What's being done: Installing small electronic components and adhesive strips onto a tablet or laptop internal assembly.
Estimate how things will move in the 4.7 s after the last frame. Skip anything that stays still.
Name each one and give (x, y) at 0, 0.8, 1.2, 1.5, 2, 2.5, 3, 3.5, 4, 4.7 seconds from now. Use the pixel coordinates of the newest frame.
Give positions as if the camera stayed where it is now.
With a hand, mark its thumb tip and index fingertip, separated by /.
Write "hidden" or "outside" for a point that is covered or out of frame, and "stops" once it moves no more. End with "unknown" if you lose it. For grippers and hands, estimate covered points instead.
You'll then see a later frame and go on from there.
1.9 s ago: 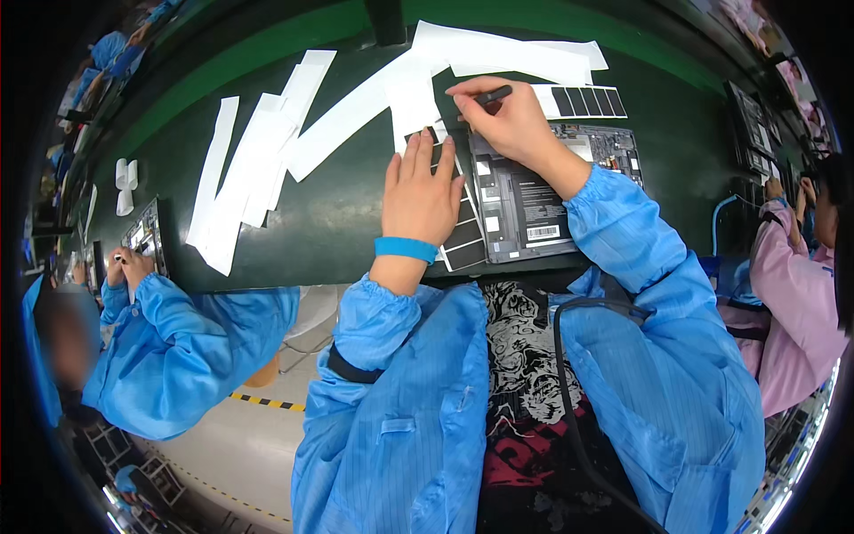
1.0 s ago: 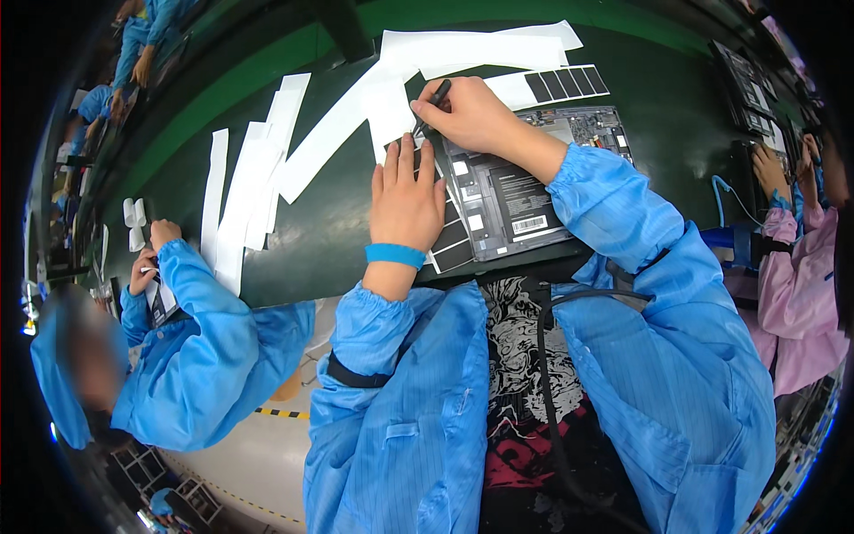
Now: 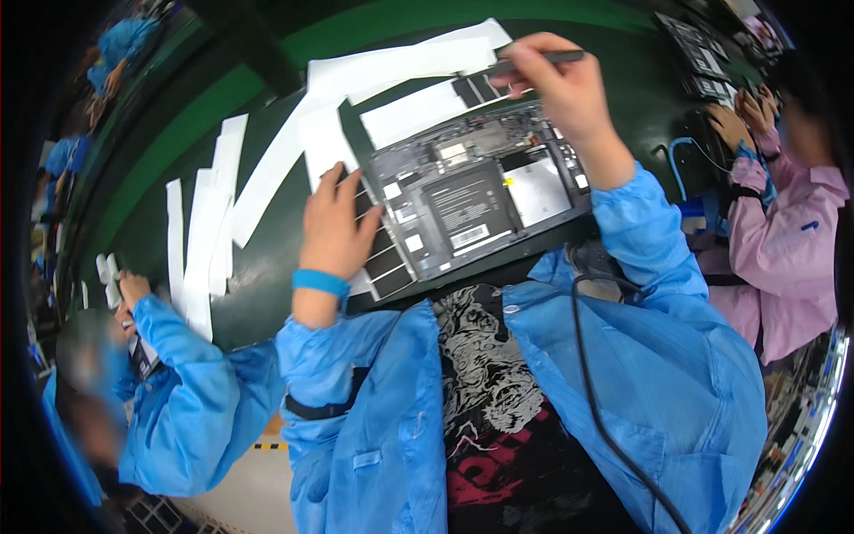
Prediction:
black tweezers: (540, 60) (565, 112) (565, 113) (564, 114) (564, 115) (570, 106) (571, 102) (546, 48) (501, 59) (506, 57)
small black adhesive patch: (500, 68) (519, 130) (520, 132) (520, 129) (518, 130) hidden hidden hidden hidden hidden
left hand: (370, 207)/(356, 172) (543, 182)/(535, 146) (541, 187)/(535, 148) (540, 187)/(538, 144) (542, 186)/(536, 141) (541, 185)/(537, 140) (545, 182)/(533, 135) (509, 120)/(471, 90) (505, 119)/(460, 94) (509, 118)/(462, 95)
right hand: (517, 51)/(505, 54) (555, 105)/(548, 105) (554, 111)/(547, 110) (554, 112)/(547, 111) (552, 112)/(547, 111) (562, 100)/(549, 102) (571, 90)/(552, 91) (560, 19)/(527, 50) (491, 58)/(490, 65) (495, 54)/(484, 49)

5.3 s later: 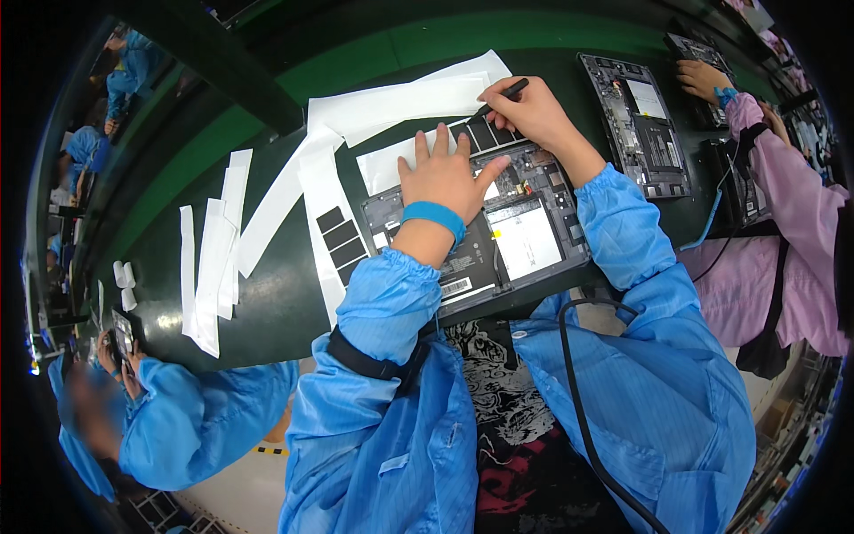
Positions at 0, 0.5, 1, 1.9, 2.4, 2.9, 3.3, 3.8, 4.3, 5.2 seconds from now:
black tweezers: (499, 100) (523, 88) (523, 142) (515, 149) (516, 150) (514, 143) (515, 141) (569, 116) (581, 191) hidden
open tablet assembly: (480, 234) (480, 234) (480, 234) (480, 234) (480, 234) (480, 234) (480, 234) (477, 230) (413, 245) (201, 287)
small black adhesive patch: (459, 129) (468, 108) (468, 166) (471, 165) (472, 166) (469, 164) (472, 165) hidden hidden hidden
left hand: (505, 163)/(460, 137) (504, 163)/(460, 138) (464, 162)/(455, 185) (466, 173)/(445, 189) (465, 173)/(443, 190) (455, 165)/(426, 183) (465, 175)/(439, 175) (467, 181)/(431, 161) (373, 287)/(313, 243) (262, 282)/(276, 259)
right hand: (487, 98)/(480, 101) (515, 79)/(504, 77) (511, 134)/(497, 133) (503, 146)/(494, 143) (503, 145)/(493, 142) (500, 143)/(495, 141) (500, 140)/(503, 148) (568, 103)/(550, 103) (570, 197)/(560, 167) (451, 192)/(436, 171)

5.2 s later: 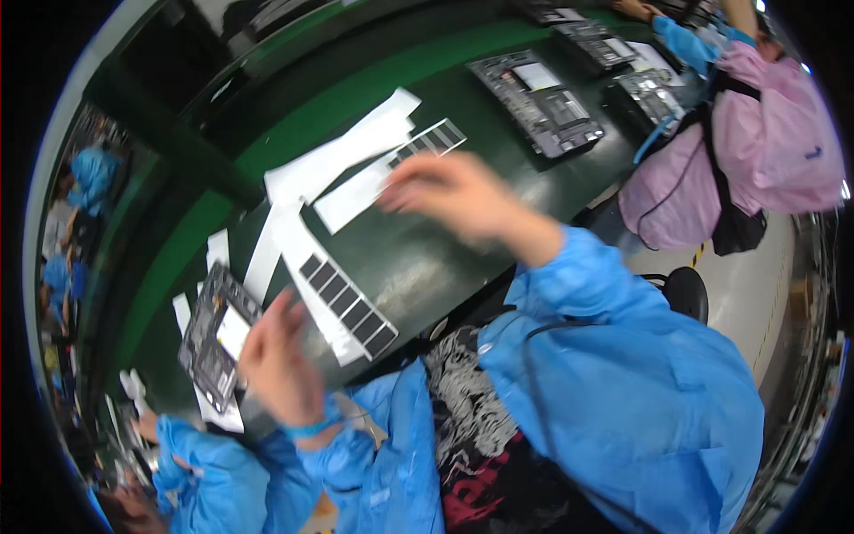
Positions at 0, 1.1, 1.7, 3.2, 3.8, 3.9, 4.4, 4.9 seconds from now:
black tweezers: hidden (565, 201) (613, 123) (543, 199) (534, 126) (437, 148) (335, 213) (336, 219)
open tablet assembly: (538, 101) (538, 101) (538, 101) (432, 240) (443, 240) stops
left hand: (273, 315)/(280, 297) (459, 246)/(449, 270) (488, 273)/(487, 261) (396, 278)/(358, 261) (332, 296)/(300, 272) (339, 290)/(306, 268) (356, 279)/(318, 261) (356, 277)/(318, 257)
right hand: (403, 198)/(388, 188) (562, 206)/(550, 204) (601, 113)/(596, 106) (530, 207)/(525, 194) (526, 121)/(513, 112) (422, 145)/(412, 152) (326, 221)/(330, 226) (328, 227)/(317, 222)

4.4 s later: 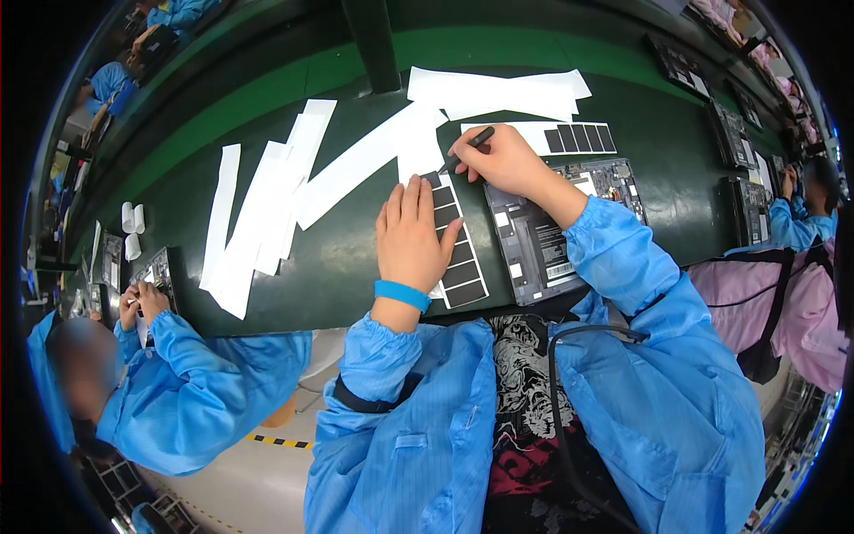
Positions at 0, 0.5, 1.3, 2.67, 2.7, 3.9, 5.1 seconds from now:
black tweezers: (470, 146) (468, 152) (587, 169) (582, 174) (583, 174) (457, 152) (645, 187)
small black adhesive patch: (435, 179) (442, 178) (538, 186) hidden hidden hidden hidden
small black adhesive patch: hidden hidden (420, 182) (420, 182) (420, 182) (423, 180) (615, 181)
left hand: (454, 220)/(423, 183) (457, 219)/(427, 179) (506, 238)/(490, 199) (553, 236)/(535, 187) (552, 236)/(534, 187) (474, 241)/(438, 190) (527, 260)/(495, 208)
right hand: (458, 149)/(455, 155) (458, 155)/(445, 144) (584, 161)/(571, 164) (574, 171)/(563, 171) (574, 171)/(563, 171) (450, 149)/(447, 153) (649, 180)/(645, 178)

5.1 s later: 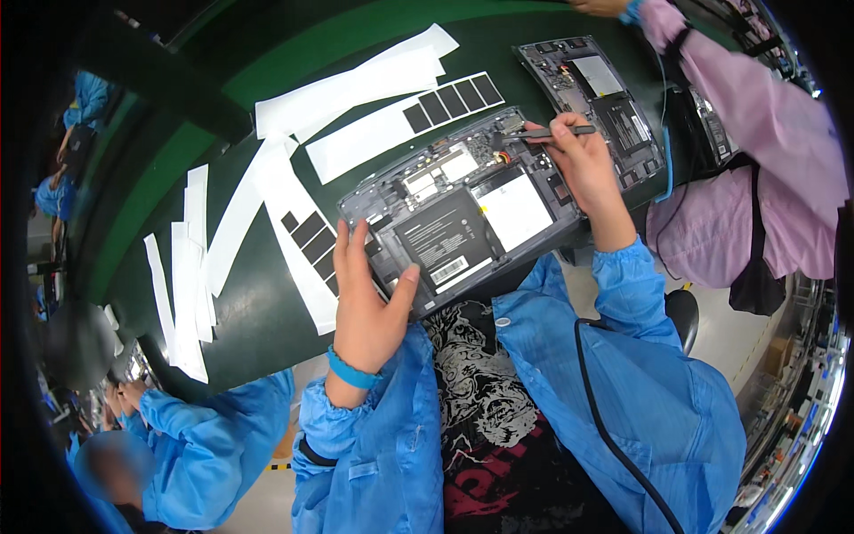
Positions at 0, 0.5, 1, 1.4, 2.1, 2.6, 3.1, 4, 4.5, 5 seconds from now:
black tweezers: (554, 132) (554, 117) (533, 127) (533, 130) (529, 129) (529, 128) (530, 127) (547, 116) (457, 74) (457, 81)
small black adhesive patch: (510, 138) (506, 133) (488, 151) (482, 159) (480, 160) (482, 160) (482, 160) hidden hidden hidden
left hand: (409, 270)/(361, 225) (510, 210)/(480, 168) (520, 228)/(506, 174) (522, 230)/(510, 176) (525, 230)/(512, 173) (523, 229)/(512, 175) (524, 230)/(513, 175) (527, 217)/(508, 166) (452, 159)/(407, 123) (464, 156)/(421, 124)
right hand: (557, 123)/(553, 122) (545, 112)/(540, 108) (528, 121)/(518, 118) (526, 125)/(519, 124) (526, 120)/(518, 120) (526, 117)/(517, 110) (525, 119)/(512, 107) (539, 111)/(526, 108) (447, 70)/(446, 75) (447, 76)/(447, 80)

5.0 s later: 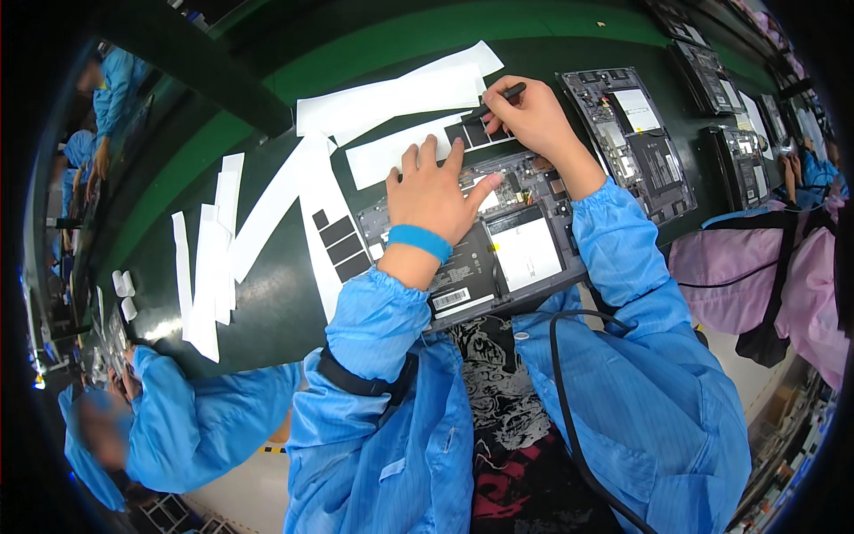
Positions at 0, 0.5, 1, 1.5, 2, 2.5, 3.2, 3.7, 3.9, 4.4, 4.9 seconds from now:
black tweezers: (495, 103) (517, 88) (521, 142) (522, 149) (519, 154) (518, 156) (516, 156) (512, 155) (510, 154) stops
small black adhesive patch: (455, 131) (470, 106) (469, 170) (467, 174) (466, 178) (466, 178) (467, 180) (463, 176) (462, 174) (458, 177) hidden
left hand: (495, 179)/(457, 143) (492, 178)/(454, 146) (457, 178)/(448, 190) (458, 182)/(443, 193) (458, 186)/(444, 196) (460, 185)/(443, 195) (461, 184)/(431, 190) (461, 183)/(423, 183) (459, 181)/(421, 179) (452, 184)/(411, 190) (455, 172)/(419, 167)
right hand: (486, 98)/(486, 101) (507, 76)/(493, 67) (512, 133)/(498, 130) (509, 142)/(497, 138) (506, 148)/(497, 145) (506, 151)/(497, 149) (504, 149)/(498, 151) (501, 148)/(496, 150) stops

